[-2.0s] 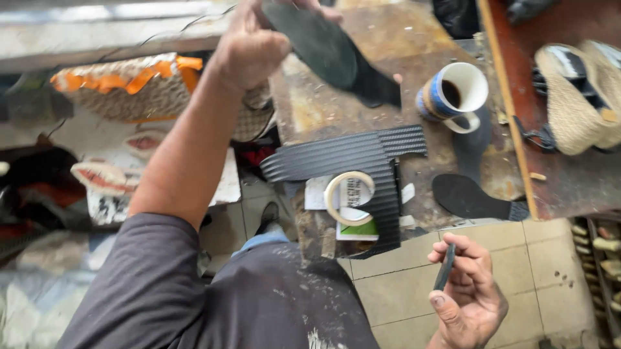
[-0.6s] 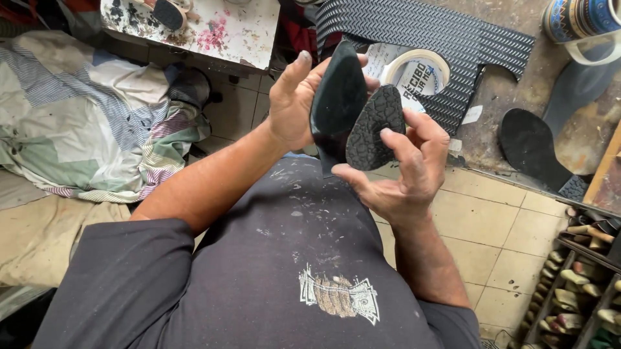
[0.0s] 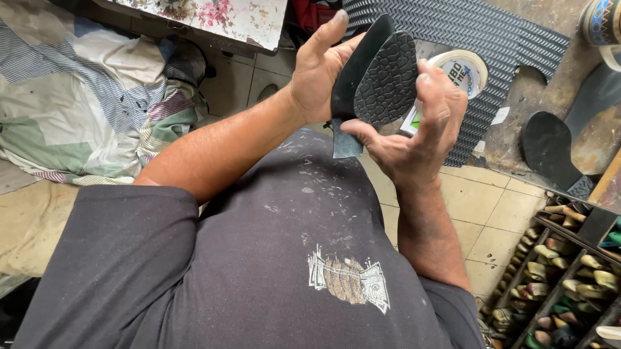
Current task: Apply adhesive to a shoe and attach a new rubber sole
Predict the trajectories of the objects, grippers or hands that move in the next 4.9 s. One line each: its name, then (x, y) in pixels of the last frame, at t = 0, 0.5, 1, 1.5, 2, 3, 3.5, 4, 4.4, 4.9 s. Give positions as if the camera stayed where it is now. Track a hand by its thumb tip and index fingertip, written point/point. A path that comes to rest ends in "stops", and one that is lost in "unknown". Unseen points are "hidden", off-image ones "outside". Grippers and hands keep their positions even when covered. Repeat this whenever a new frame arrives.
black pointed full-length shoe sole: (353, 89) (350, 64) (365, 70) (360, 70) (365, 72) (524, 97) (510, 56) (510, 56) (510, 56) (471, 26)
textured black rubber half-sole pad: (386, 80) (474, 69) (387, 75) (385, 61) (454, 79) (480, 200) (472, 214) (504, 181) (498, 139) (483, 77)
left hand: (345, 17)/(397, 44) (345, 28)/(389, 14) (358, 45)/(413, 28) (359, 25)/(419, 26) (359, 50)/(388, 41) (493, 125)/(502, 56) (435, 228)/(539, 203) (484, 244)/(543, 133) (440, 146)/(539, 15) (424, 69)/outside
right hand: (342, 129)/(420, 85) (405, 115)/(520, 63) (339, 121)/(409, 81) (340, 110)/(400, 71) (405, 126)/(473, 85) (514, 248)/(471, 185) (515, 266)/(474, 195) (478, 231)/(494, 193) (472, 163)/(502, 154) (470, 104)/(492, 87)

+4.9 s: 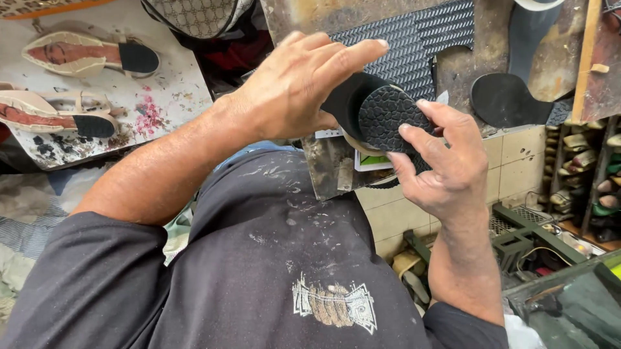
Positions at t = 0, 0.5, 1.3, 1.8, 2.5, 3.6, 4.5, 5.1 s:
black pointed full-length shoe sole: (353, 99) (339, 99) (337, 100) (336, 101) (336, 102) (357, 90) (374, 104) (381, 108)
textured black rubber half-sole pad: (393, 119) (379, 114) (379, 115) (378, 115) (374, 113) (389, 91) (391, 101) (400, 106)
left hand: (341, 123)/(376, 45) (333, 127)/(365, 36) (340, 125)/(363, 38) (337, 127)/(363, 41) (336, 123)/(362, 47) (350, 113)/(319, 62) (354, 120)/(321, 114) (371, 138)/(335, 112)
right hand: (395, 146)/(405, 128) (381, 140)/(392, 121) (383, 139)/(391, 122) (379, 139)/(389, 122) (378, 138)/(388, 119) (424, 134)/(485, 92) (435, 85)/(453, 71) (440, 89)/(472, 64)

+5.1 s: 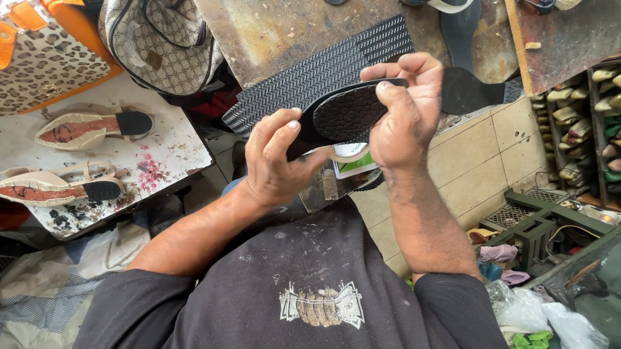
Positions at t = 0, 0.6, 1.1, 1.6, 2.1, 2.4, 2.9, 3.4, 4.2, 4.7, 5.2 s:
black pointed full-length shoe sole: (330, 116) (294, 182) (290, 181) (295, 195) (305, 181) (305, 183) (311, 147) (254, 140) (381, 186) (404, 228) (398, 234)
textured black rubber half-sole pad: (351, 112) (295, 174) (290, 172) (298, 184) (307, 168) (308, 172) (333, 151) (283, 169) (358, 195) (400, 229) (397, 225)
left hand: (336, 145)/(294, 128) (257, 135)/(315, 126) (251, 133)/(311, 144) (255, 177)/(330, 160) (297, 170)/(289, 189) (298, 170)/(297, 193) (298, 178)/(206, 81) (272, 160)/(266, 159) (357, 213)/(328, 208) (409, 243)/(400, 223) (406, 235)/(394, 219)
right hand: (382, 91)/(400, 66) (335, 153)/(357, 118) (295, 167)/(323, 131) (293, 166)/(301, 154) (313, 191)/(309, 146) (316, 161)/(315, 182) (365, 134)/(370, 137) (304, 194)/(311, 147) (419, 249)/(372, 212) (435, 246)/(430, 246) (427, 226)/(421, 241)

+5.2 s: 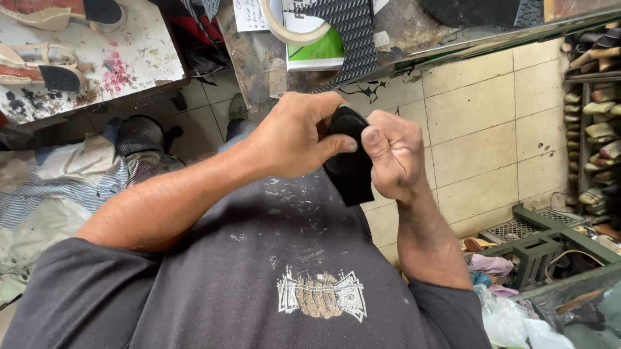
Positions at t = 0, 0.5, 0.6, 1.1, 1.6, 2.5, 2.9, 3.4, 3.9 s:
black pointed full-length shoe sole: (349, 155) (347, 135) (343, 133) (346, 124) (323, 140) (336, 96) (347, 56) outside outside
textured black rubber half-sole pad: (347, 138) (356, 122) (352, 118) (344, 126) (326, 141) (322, 125) (301, 79) outside outside
left hand: (350, 144)/(340, 120) (340, 128)/(334, 112) (336, 129)/(328, 109) (318, 131)/(309, 125) (321, 150)/(322, 83) (304, 100)/(293, 95) (272, 110)/(263, 16) outside outside
right hand: (372, 124)/(367, 154) (394, 97)/(386, 95) (397, 86)/(365, 78) (326, 130)/(335, 112) (338, 116)/(346, 134) (359, 117)/(345, 96) (334, 51)/(342, 31) outside outside

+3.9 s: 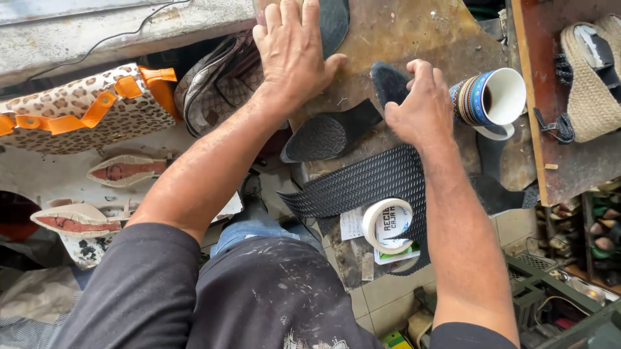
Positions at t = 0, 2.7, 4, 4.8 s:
black pointed full-length shoe sole: (330, 21) hidden (396, 250) (396, 250)
textured black rubber half-sole pad: (390, 85) (535, 330) (432, 292) (436, 281)
right hand: (396, 106)/(410, 69) (527, 346)/(510, 303) (444, 298)/(464, 272) (432, 281)/(454, 274)

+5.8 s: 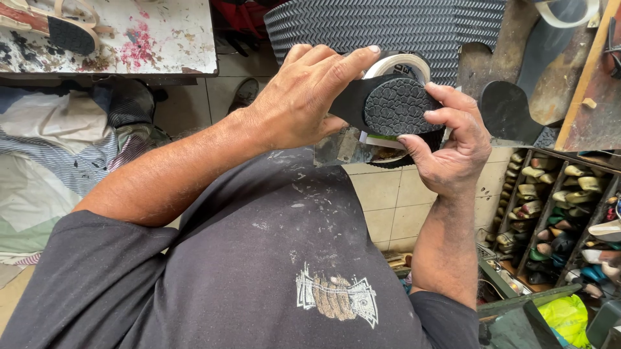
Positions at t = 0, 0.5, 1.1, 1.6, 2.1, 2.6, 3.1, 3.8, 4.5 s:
black pointed full-length shoe sole: (360, 101) (360, 101) (360, 101) (365, 102) (385, 100) (393, 99) stops
textured black rubber half-sole pad: (402, 107) (401, 107) (400, 106) (403, 107) (405, 107) (409, 107) (410, 104) (409, 107) (415, 106)
left hand: (340, 119)/(369, 51) (344, 118)/(369, 53) (336, 121)/(368, 54) (360, 147)/(382, 57) (374, 137)/(402, 69) (390, 131)/(395, 73) (393, 132)/(397, 74) (393, 133)/(390, 79) (398, 141)/(393, 84)
right hand: (402, 133)/(431, 117) (400, 130)/(429, 117) (398, 129)/(426, 109) (397, 129)/(426, 105) (408, 142)/(469, 87) (431, 129)/(484, 109) (444, 120)/(461, 107) (443, 116)/(456, 118) (451, 120)/(467, 108)

